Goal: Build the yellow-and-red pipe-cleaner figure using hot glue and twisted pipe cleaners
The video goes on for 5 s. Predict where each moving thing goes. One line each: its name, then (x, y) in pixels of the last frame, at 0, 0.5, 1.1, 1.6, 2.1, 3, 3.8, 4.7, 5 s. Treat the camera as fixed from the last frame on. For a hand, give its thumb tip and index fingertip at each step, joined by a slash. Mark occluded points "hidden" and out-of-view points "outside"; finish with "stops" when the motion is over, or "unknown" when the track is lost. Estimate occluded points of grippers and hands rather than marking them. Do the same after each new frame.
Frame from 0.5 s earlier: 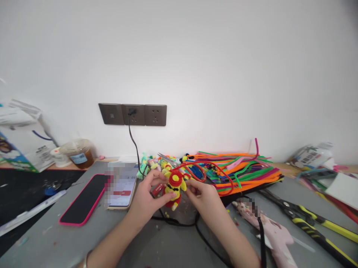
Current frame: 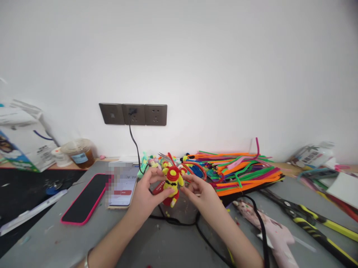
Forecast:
yellow-and-red pipe-cleaner figure: (172, 185) (160, 175) (168, 185) (177, 201) (168, 191) (150, 220) (173, 194) (176, 193) (172, 185)
beige pipe cleaner: (183, 173) (193, 177) (188, 175) (194, 182) (200, 187) (186, 196) (190, 198) (208, 210) (203, 210)
left hand: (173, 189)/(162, 177) (162, 174)/(149, 162) (170, 184)/(161, 170) (179, 202)/(171, 182) (167, 189)/(164, 170) (142, 206)/(160, 187) (178, 196)/(155, 160) (179, 200)/(170, 165) (174, 190)/(166, 170)
right hand: (180, 187)/(182, 182) (187, 177)/(182, 183) (188, 175)/(181, 182) (187, 178)/(184, 183) (198, 173)/(199, 159) (184, 177)/(173, 178) (178, 186)/(174, 188) (185, 186)/(183, 193) (180, 184)/(181, 187)

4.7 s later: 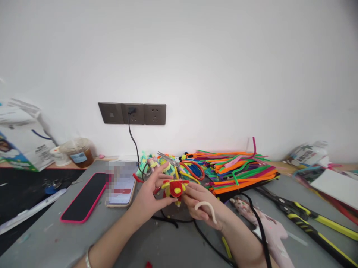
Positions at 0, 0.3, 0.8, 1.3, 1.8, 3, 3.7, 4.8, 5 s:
yellow-and-red pipe-cleaner figure: (175, 191) (171, 183) (168, 179) (170, 180) (171, 186) (170, 181) (191, 218) (163, 186) (165, 186)
beige pipe cleaner: (206, 207) (201, 207) (187, 200) (184, 194) (187, 191) (183, 198) (187, 198) (179, 194) (179, 194)
left hand: (178, 198)/(169, 164) (173, 188)/(165, 169) (171, 184)/(162, 173) (170, 186)/(166, 182) (173, 194)/(171, 181) (169, 190)/(165, 184) (187, 226)/(189, 210) (160, 182)/(170, 183) (163, 181)/(172, 182)
right hand: (183, 184)/(181, 191) (178, 183)/(179, 185) (175, 184)/(176, 184) (172, 189)/(176, 183) (174, 187)/(173, 188) (176, 201)/(168, 212) (189, 181)/(193, 188) (187, 195)/(185, 200) (185, 193)/(183, 200)

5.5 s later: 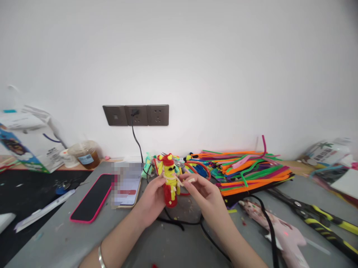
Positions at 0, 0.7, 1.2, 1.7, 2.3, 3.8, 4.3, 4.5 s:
left hand: (170, 178)/(174, 175) (169, 176)/(168, 171) (169, 176)/(168, 172) (172, 177)/(171, 174) (174, 179)/(172, 173) (171, 180)/(170, 179) stops
right hand: (185, 182)/(187, 190) (185, 182)/(187, 188) (187, 181)/(189, 188) (187, 179)/(191, 187) (181, 184)/(186, 191) (180, 187)/(177, 192) (179, 187)/(185, 185) (180, 186)/(186, 185)

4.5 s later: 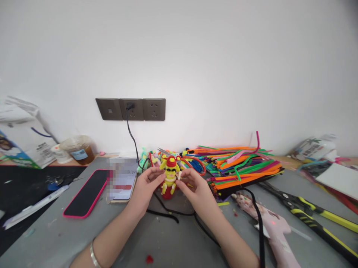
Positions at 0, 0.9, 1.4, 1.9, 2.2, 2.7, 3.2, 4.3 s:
yellow-and-red pipe-cleaner figure: (169, 177) (172, 178) (172, 180) (180, 191) (189, 207) (182, 190) (174, 185) (187, 226)
beige pipe cleaner: (177, 178) (181, 177) (183, 175) (191, 172) (183, 190) (202, 176) (198, 166) (201, 169)
left hand: (167, 174)/(164, 171) (171, 176)/(169, 169) (177, 187)/(172, 169) (181, 203)/(180, 182) (185, 216)/(190, 204) (184, 201)/(183, 181) (176, 188)/(174, 173) (181, 241)/(195, 222)
right hand: (175, 181)/(181, 180) (178, 176)/(185, 180) (181, 174)/(185, 179) (193, 168)/(195, 173) (184, 177)/(187, 180) (204, 173)/(206, 175) (197, 164)/(198, 169) (200, 163)/(200, 162)

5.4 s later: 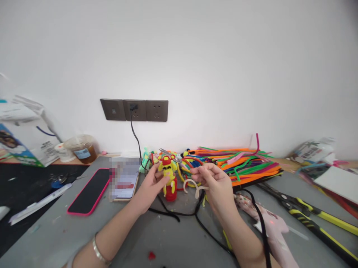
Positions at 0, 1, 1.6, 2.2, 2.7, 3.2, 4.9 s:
beige pipe cleaner: (195, 186) (182, 186) (191, 209) (189, 210) (192, 210) (197, 202) (197, 202)
left hand: (171, 175)/(164, 163) (168, 176)/(172, 178) (170, 178)/(175, 180) (171, 182)/(172, 187) (170, 182)/(171, 188) (169, 181)/(169, 187) unknown
right hand: (198, 166)/(201, 171) (187, 171)/(172, 181) (191, 168)/(174, 180) (186, 171)/(173, 187) (185, 174)/(174, 189) (202, 164)/(199, 174) unknown

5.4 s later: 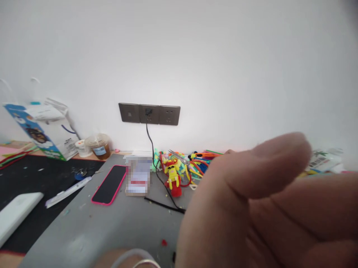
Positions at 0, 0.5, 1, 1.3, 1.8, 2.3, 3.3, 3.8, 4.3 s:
long yellow pipe cleaner: hidden hidden hidden (223, 146) (212, 175) (203, 267) outside (214, 262) outside

